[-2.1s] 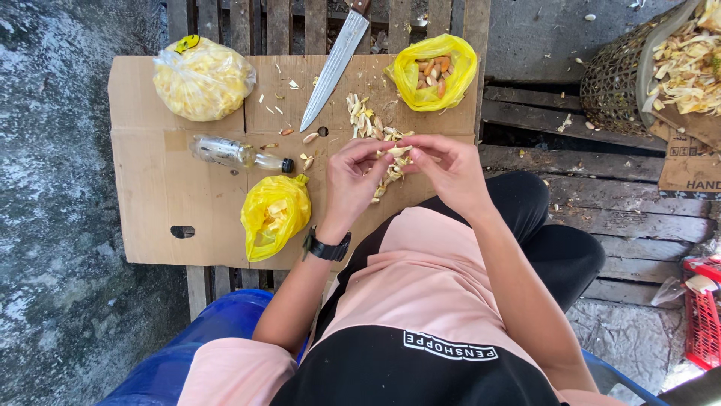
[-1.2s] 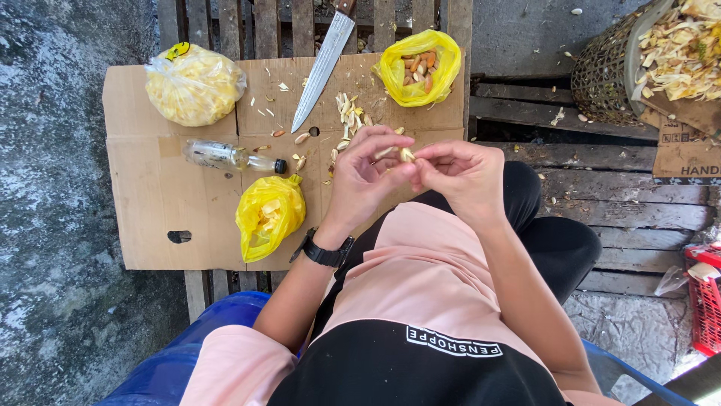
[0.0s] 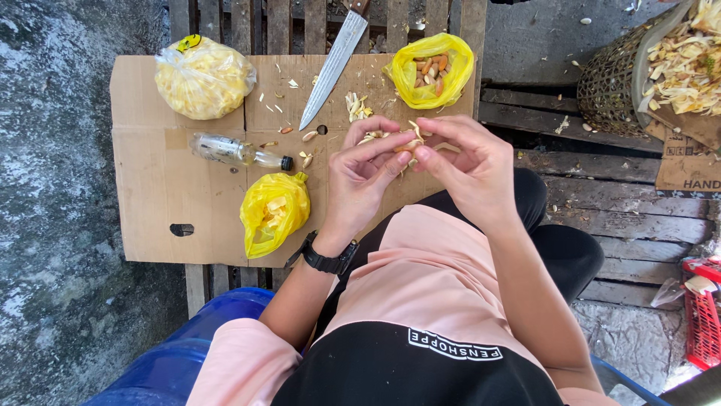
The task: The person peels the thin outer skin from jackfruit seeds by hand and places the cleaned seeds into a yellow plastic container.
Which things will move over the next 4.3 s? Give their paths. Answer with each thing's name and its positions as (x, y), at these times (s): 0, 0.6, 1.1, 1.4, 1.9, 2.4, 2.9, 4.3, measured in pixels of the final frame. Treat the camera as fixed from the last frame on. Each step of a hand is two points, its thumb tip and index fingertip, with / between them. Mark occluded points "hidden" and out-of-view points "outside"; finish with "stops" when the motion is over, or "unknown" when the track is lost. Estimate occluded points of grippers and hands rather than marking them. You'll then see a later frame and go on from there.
jackfruit seed: (410, 145) (417, 157) (414, 152) (411, 162) (391, 142) hidden hidden hidden
left hand: (404, 162)/(406, 138) (406, 162)/(415, 146) (408, 165)/(412, 140) (403, 160)/(404, 148) (378, 136)/(389, 125) (413, 95)/(410, 91) (400, 73)/(399, 70) (405, 162)/(409, 147)
right hand: (424, 155)/(422, 126) (430, 157)/(424, 148) (429, 156)/(428, 145) (428, 164)/(425, 152) (431, 156)/(430, 146) (392, 164)/(395, 154) (409, 155)/(405, 149) (420, 161)/(428, 153)

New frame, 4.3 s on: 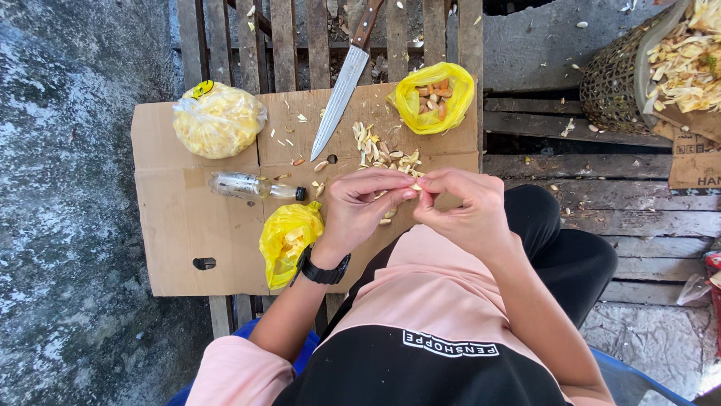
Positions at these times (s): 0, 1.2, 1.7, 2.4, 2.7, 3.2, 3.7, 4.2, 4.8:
jackfruit seed: (416, 186) (410, 190) (409, 196) (406, 188) (376, 165) (411, 115) hidden hidden hidden
jackfruit seed: hidden hidden hidden hidden hidden hidden hidden (379, 151) (401, 169)
left hand: (406, 194)/(409, 180) (412, 201)/(410, 181) (406, 201)/(405, 189) (404, 197)/(404, 176) (374, 175)/(376, 159) (412, 117)/(410, 109) (370, 92)/(370, 87) (377, 153)/(372, 144) (396, 175)/(393, 160)
right hand: (420, 193)/(428, 186) (416, 201)/(423, 193) (416, 200)/(415, 188) (417, 182)/(414, 180) (416, 162)/(411, 153) (405, 184)/(389, 174) (423, 142)/(416, 136) (386, 156)/(381, 146) (416, 174)/(416, 164)

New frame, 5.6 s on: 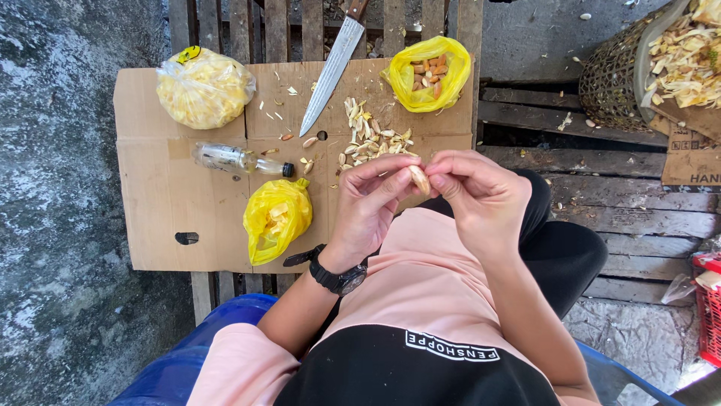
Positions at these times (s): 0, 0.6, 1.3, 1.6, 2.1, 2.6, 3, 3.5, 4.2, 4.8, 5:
jackfruit seed: (419, 178) (420, 173) (395, 165) (356, 127) (426, 76) hidden hidden hidden hidden hidden hidden
jackfruit seed: hidden hidden hidden hidden hidden hidden (382, 124) (390, 132) (412, 158) (414, 154) (408, 156)
left hand: (403, 175)/(412, 161) (413, 186)/(427, 158) (390, 175)/(389, 144) (350, 134)/(353, 122) (416, 79)/(419, 73) (374, 110)/(374, 107) (375, 125)/(375, 120) (375, 135)/(376, 121) (395, 166)/(404, 155) (403, 160)/(403, 148) (402, 154)/(403, 146)
right hand: (431, 177)/(432, 169) (453, 148)/(454, 140) (431, 141)/(426, 131) (407, 152)/(401, 146) (408, 149)/(397, 140) (391, 140)/(389, 133) (387, 129)/(386, 121) (404, 137)/(397, 122) (415, 166)/(419, 157) (415, 163)/(420, 145) (413, 160)/(418, 151)

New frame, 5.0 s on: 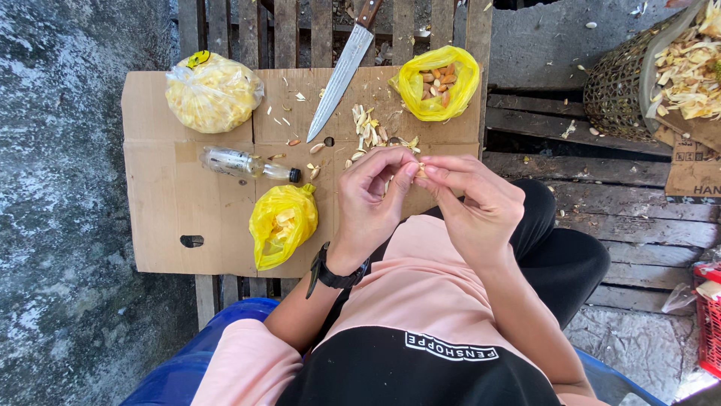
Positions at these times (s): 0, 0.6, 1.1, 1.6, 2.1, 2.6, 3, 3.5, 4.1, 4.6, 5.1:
jackfruit seed: (420, 171) (413, 176) (417, 173) (418, 173) (450, 164) (425, 173) (429, 182) (431, 188) (437, 185) (443, 163) (425, 156)
left hand: (413, 169)/(415, 162) (410, 173)/(414, 168) (406, 172)/(406, 163) (411, 172)/(414, 165) (381, 152)/(381, 144) (415, 173)/(418, 162) (422, 191)/(423, 176) (415, 191)/(417, 171) (425, 179)/(429, 166) (400, 153)/(402, 144) (417, 158)/(390, 166)
right hand: (425, 176)/(431, 168) (426, 179)/(427, 170) (421, 184)/(429, 153) (417, 183)/(424, 157) (445, 169)/(448, 153) (442, 181)/(431, 166) (437, 190)/(431, 172) (439, 198)/(449, 181) (429, 193)/(443, 176) (446, 170)/(451, 157) (433, 159)/(433, 148)

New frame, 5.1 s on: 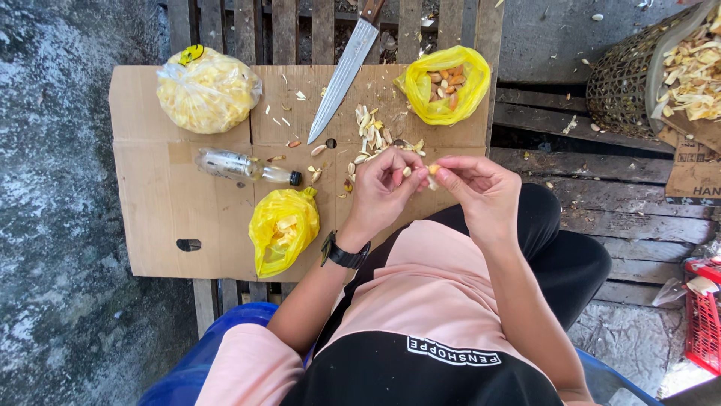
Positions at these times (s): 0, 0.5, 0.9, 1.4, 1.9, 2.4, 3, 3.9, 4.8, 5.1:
jackfruit seed: (433, 170) (452, 93) hidden hidden hidden hidden hidden hidden hidden hidden
jackfruit seed: hidden hidden hidden hidden hidden hidden (417, 173) (439, 202) (439, 215) (441, 206)
left hand: (424, 172)/(397, 181) (405, 172)/(401, 175) (387, 171)/(383, 162) (385, 170)/(385, 168) (400, 134)/(399, 124) (405, 147)/(405, 141) (401, 176)/(406, 161) (427, 208)/(427, 195) (426, 212)/(424, 199) (429, 206)/(429, 194)
right hand: (441, 174)/(442, 162) (459, 94)/(458, 88) (399, 130)/(397, 125) (412, 130)/(408, 114) (435, 146)/(428, 132) (418, 163)/(419, 154) (429, 181)/(421, 166) (447, 214)/(446, 196) (447, 218)/(449, 209) (452, 212)/(453, 198)

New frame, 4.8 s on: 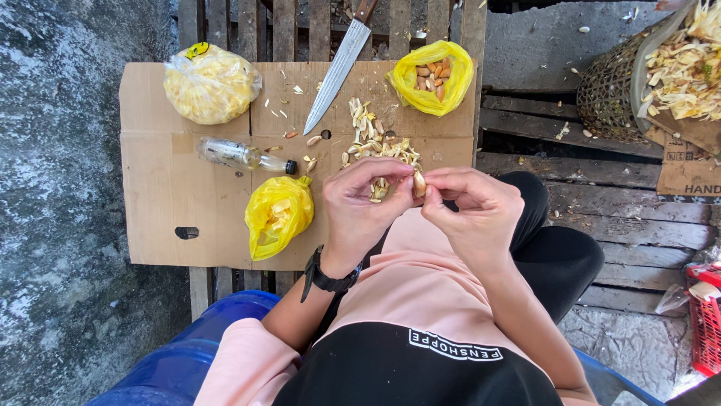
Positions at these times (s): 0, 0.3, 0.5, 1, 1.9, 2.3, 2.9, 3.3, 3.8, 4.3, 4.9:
jackfruit seed: hidden hidden hidden hidden hidden hidden hidden hidden (376, 136) (406, 161) (427, 181)
left hand: (408, 182)/(405, 168) (410, 175)/(408, 162) (412, 182)/(415, 167) (423, 195)/(423, 177) (423, 198)/(424, 173) (415, 186)/(416, 164) (391, 164)/(367, 171) (367, 170)/(364, 162) (376, 150)/(370, 135) (394, 161)/(397, 143) (420, 184)/(427, 168)
right hand: (427, 188)/(428, 178) (432, 182)/(432, 168) (430, 188)/(433, 171) (437, 188)/(439, 175) (445, 187)/(444, 174) (428, 181)/(428, 160) (448, 96)/(451, 92) (397, 130)/(394, 121) (385, 139)/(382, 129) (422, 171)/(416, 154) (435, 177)/(433, 173)

